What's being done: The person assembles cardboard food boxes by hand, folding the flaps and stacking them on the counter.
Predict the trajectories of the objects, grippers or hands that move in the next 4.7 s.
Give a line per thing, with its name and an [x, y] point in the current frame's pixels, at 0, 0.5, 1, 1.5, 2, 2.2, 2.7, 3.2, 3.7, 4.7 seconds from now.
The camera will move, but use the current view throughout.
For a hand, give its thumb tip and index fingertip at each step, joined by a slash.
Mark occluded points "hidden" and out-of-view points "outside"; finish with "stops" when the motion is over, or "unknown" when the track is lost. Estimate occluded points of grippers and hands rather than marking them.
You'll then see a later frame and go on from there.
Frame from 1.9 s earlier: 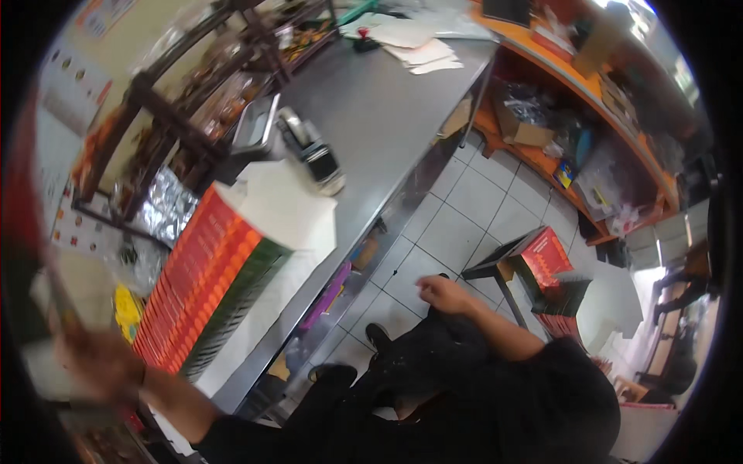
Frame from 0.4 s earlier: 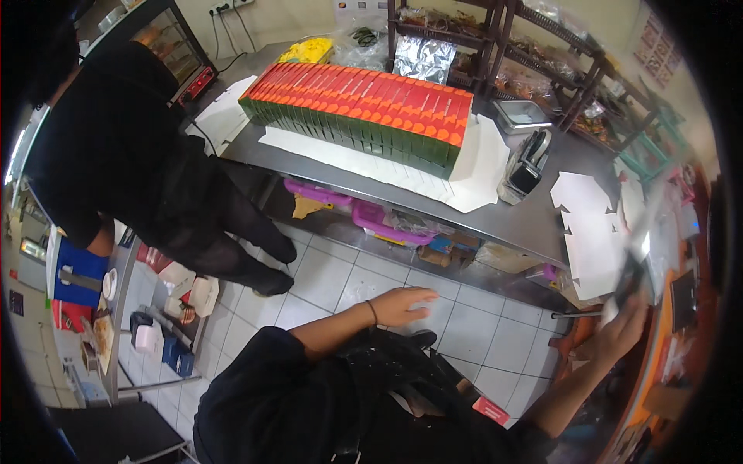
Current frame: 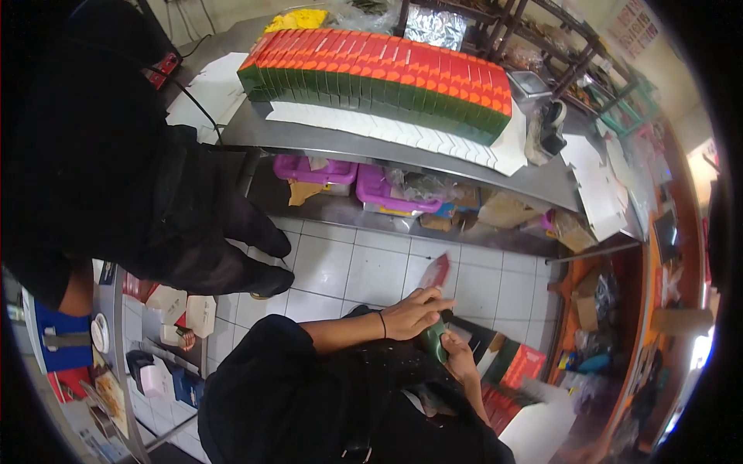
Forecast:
red and green cardboard food box: [435, 296] [400, 317] [390, 412] [393, 436] [376, 413] [375, 404] [358, 415] [342, 443] [346, 446] [374, 408]
left hand: [440, 314]/[451, 293] [407, 341]/[415, 327] [388, 413]/[394, 408] [373, 435]/[381, 430] [352, 406]/[346, 400] [346, 405]/[339, 397] [338, 355]/[355, 356] [306, 420]/[327, 430] [332, 421]/[342, 416] [350, 397]/[337, 392]
right hand: [447, 333]/[435, 329] [412, 377]/[414, 365] [383, 431]/[382, 414] [370, 450]/[378, 437] [342, 441]/[350, 445] [353, 432]/[364, 436] [352, 462]/[378, 460] [327, 440]/[323, 435] [330, 434]/[325, 424] [359, 411]/[380, 406]

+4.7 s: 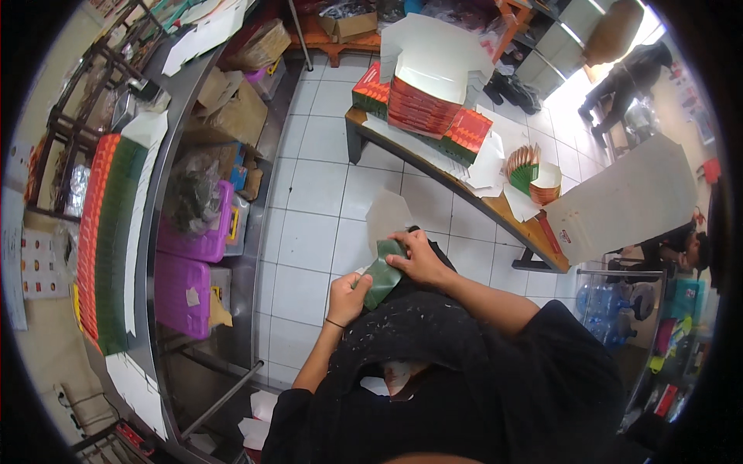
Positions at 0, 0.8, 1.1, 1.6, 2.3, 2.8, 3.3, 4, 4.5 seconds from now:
red and green cardboard food box: [387, 246] [442, 71] [420, 78] [412, 84] [428, 90] [443, 65] [466, 67] [460, 46] [449, 30]
stack of nested red food boxes: [427, 90] [427, 90] [427, 90] [427, 90] [429, 92] [434, 78] [448, 82] [442, 65] [428, 53]
left hand: [370, 273]/[367, 287] [437, 98]/[443, 94] [415, 103]/[419, 100] [452, 92]/[445, 94] [385, 109]/[401, 118] [408, 110]/[420, 122] [412, 101]/[426, 107] [233, 91]/[224, 95] [217, 55]/[214, 49]
right hand: [389, 263]/[386, 239] [452, 98]/[461, 88] [454, 108]/[456, 96] [456, 94]/[456, 95] [462, 97]/[466, 88] [445, 95]/[446, 83] [452, 93]/[452, 95] [456, 80]/[460, 71] [455, 56]/[467, 47]

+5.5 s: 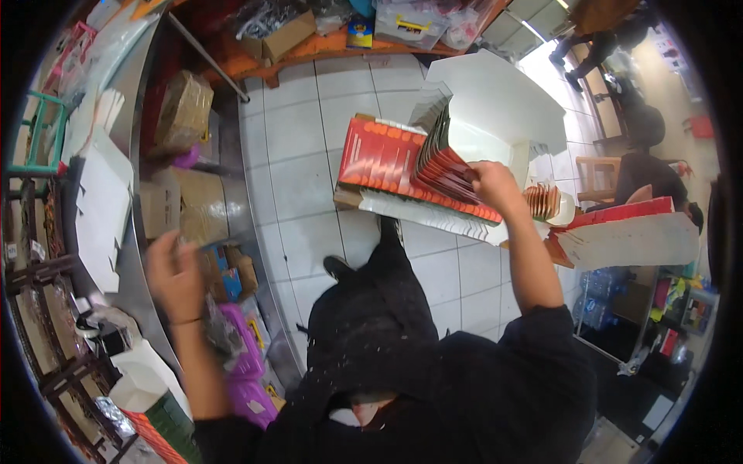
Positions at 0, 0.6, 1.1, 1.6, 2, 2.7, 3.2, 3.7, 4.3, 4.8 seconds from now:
red and green cardboard food box: [488, 133] [478, 164] [488, 132] [493, 121] [490, 129] [474, 161] [475, 157] [476, 149] stops
stack of nested red food boxes: [464, 153] [462, 173] [468, 153] [470, 148] [472, 149] [460, 176] [461, 171] stops
left hand: [200, 243]/[186, 232] [425, 193]/[406, 163] [426, 193]/[407, 162] [430, 181]/[410, 146] [427, 135]/[419, 114] [430, 195]/[408, 165] [442, 185]/[406, 160] [146, 171]/[124, 166] [130, 218]/[124, 205] [119, 215]/[122, 215]
right hand: [478, 174]/[470, 169] [454, 216]/[445, 191] [462, 194]/[466, 168] [467, 185]/[473, 160] [498, 204]/[508, 191] [490, 215]/[485, 190] [496, 198]/[506, 179] [491, 276]/[495, 269] [474, 301]/[479, 291] [468, 298]/[473, 286]

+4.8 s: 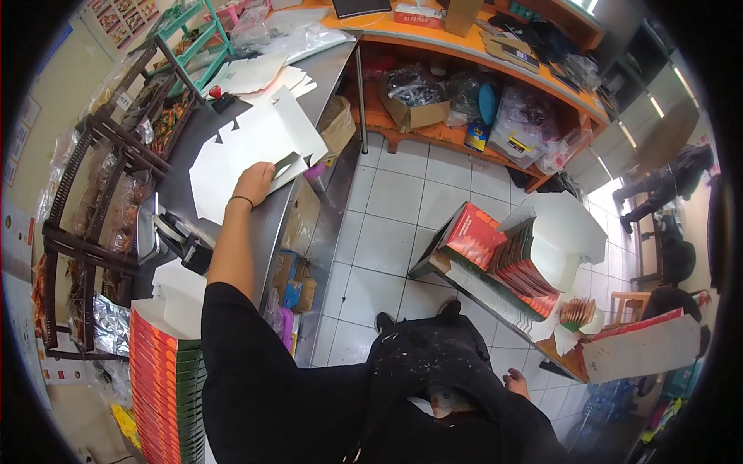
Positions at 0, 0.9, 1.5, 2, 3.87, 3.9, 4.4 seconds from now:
red and green cardboard food box: [255, 151] [459, 250] [486, 340] [425, 390] outside outside [448, 412]
left hand: [274, 166]/[272, 169] [433, 307]/[412, 283] [481, 376]/[482, 365] [456, 402]/[449, 398] outside outside [452, 446]/[454, 441]
right hand: [505, 375]/[510, 368] [474, 296]/[467, 283] [484, 363]/[475, 363] [469, 385]/[456, 385] [423, 419]/[395, 409] [428, 423]/[401, 415] [460, 406]/[454, 409]

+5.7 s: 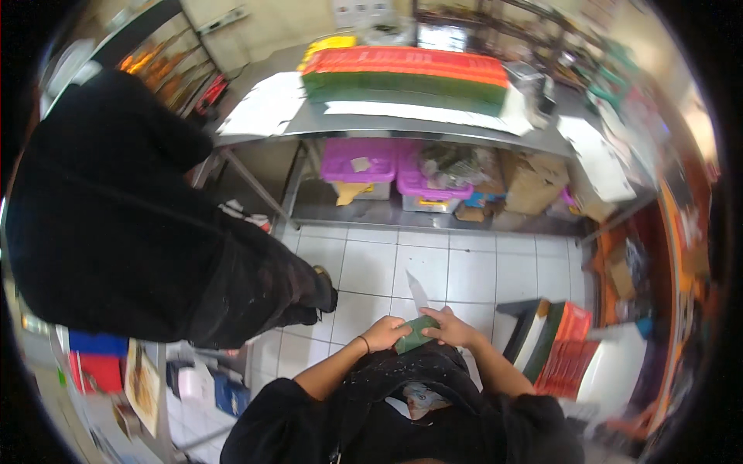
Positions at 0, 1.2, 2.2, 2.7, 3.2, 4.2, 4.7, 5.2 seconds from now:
red and green cardboard food box: [418, 322] [594, 369] [594, 364] [602, 373] [610, 375] stops
red and green cardboard food box: [596, 159] [596, 159] [596, 159] [596, 159] [596, 159] [602, 127] [608, 130] [630, 209]
flat white-backed cardboard box blank: hidden hidden hidden hidden hidden hidden [638, 186] [562, 298]
left hand: [412, 325]/[406, 334] [584, 360]/[585, 367] [584, 398]/[584, 393] [576, 390]/[583, 378] [603, 308]/[611, 293] [606, 118]/[609, 119] [604, 158]/[609, 159] [621, 248]/[622, 245]
right hand: [426, 326]/[424, 309] [577, 403]/[580, 403] [583, 402]/[580, 402] [566, 410]/[562, 404] [500, 411]/[496, 411] [500, 367]/[502, 368] [602, 226]/[618, 213] [625, 255]/[631, 243]

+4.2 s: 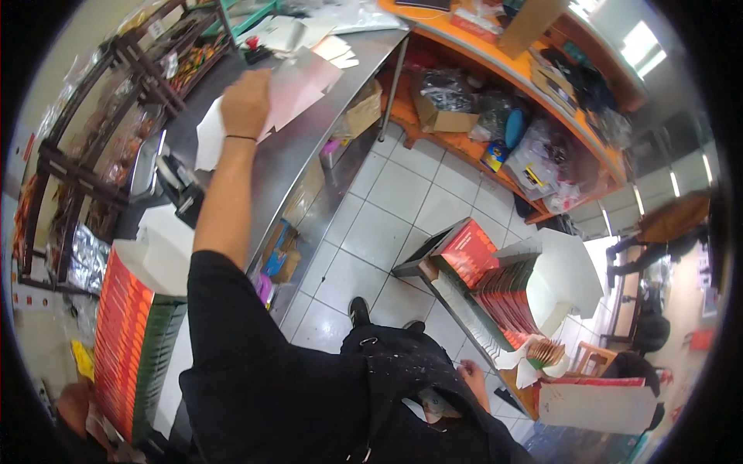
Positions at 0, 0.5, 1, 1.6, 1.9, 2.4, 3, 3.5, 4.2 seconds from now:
red and green cardboard food box: [273, 102] [281, 102] [432, 231] [426, 338] [425, 345] [433, 334] [362, 290] [356, 214] [357, 199]
flat white-backed cardboard box blank: hidden [397, 103] [424, 193] stops
left hand: [264, 81]/[270, 75] [318, 139]/[324, 130] [467, 299]/[465, 295] [416, 329]/[409, 311] [408, 345]/[403, 332] [428, 331]/[427, 319] [364, 291]/[362, 284] [353, 222]/[345, 219] [344, 216]/[341, 213]
right hand: [459, 365]/[462, 357] [415, 299]/[422, 272] [476, 276]/[473, 255] [453, 359]/[447, 354] [451, 364]/[443, 365] [440, 346]/[429, 342] [383, 308]/[368, 302] [372, 224]/[361, 222] [399, 223]/[400, 228]

